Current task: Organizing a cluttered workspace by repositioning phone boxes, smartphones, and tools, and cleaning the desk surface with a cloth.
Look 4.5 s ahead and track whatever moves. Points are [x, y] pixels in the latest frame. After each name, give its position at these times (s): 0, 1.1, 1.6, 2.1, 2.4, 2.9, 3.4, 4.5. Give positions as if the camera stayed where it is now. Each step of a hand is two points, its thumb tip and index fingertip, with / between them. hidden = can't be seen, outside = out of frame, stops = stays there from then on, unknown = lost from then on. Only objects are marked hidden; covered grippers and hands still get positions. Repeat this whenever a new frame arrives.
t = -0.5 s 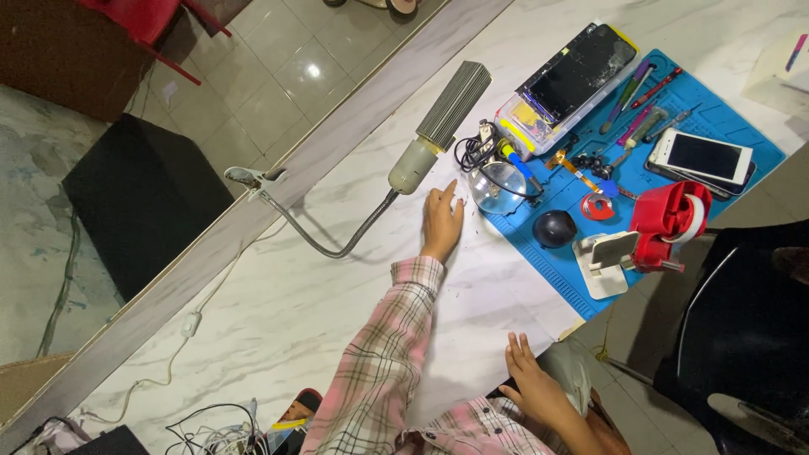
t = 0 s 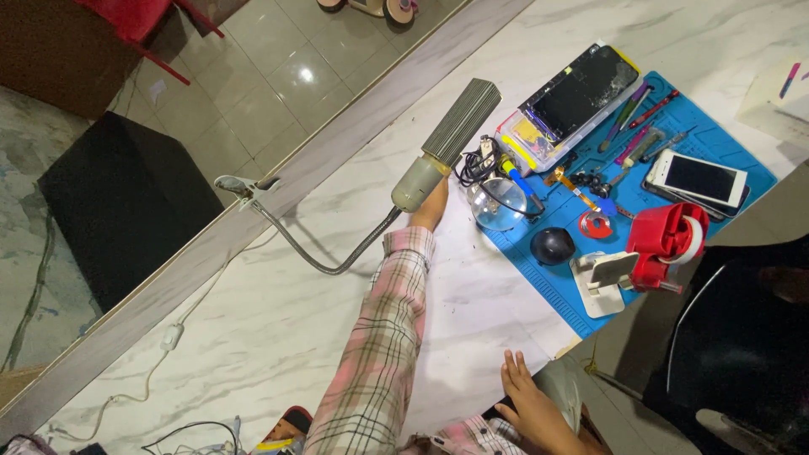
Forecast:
small white cloth: hidden [420, 333] [385, 297] [358, 328] [340, 265] [463, 302] [459, 235] [536, 305]
small bottle with white cap: hidden [436, 244] [447, 239] [454, 203] stops
left hand: [436, 176]/[438, 178] [418, 349]/[426, 331] [381, 312]/[383, 293] [357, 338]/[355, 320] [342, 274]/[338, 258] [456, 305]/[464, 288] [454, 241]/[459, 220] [540, 318]/[535, 298]
right hand: [493, 407]/[499, 361] [450, 246]/[439, 230] [444, 245]/[446, 223] [446, 205]/[461, 181] [446, 294]/[464, 259] [566, 376]/[565, 335] [631, 381]/[618, 343] [678, 412]/[652, 381]

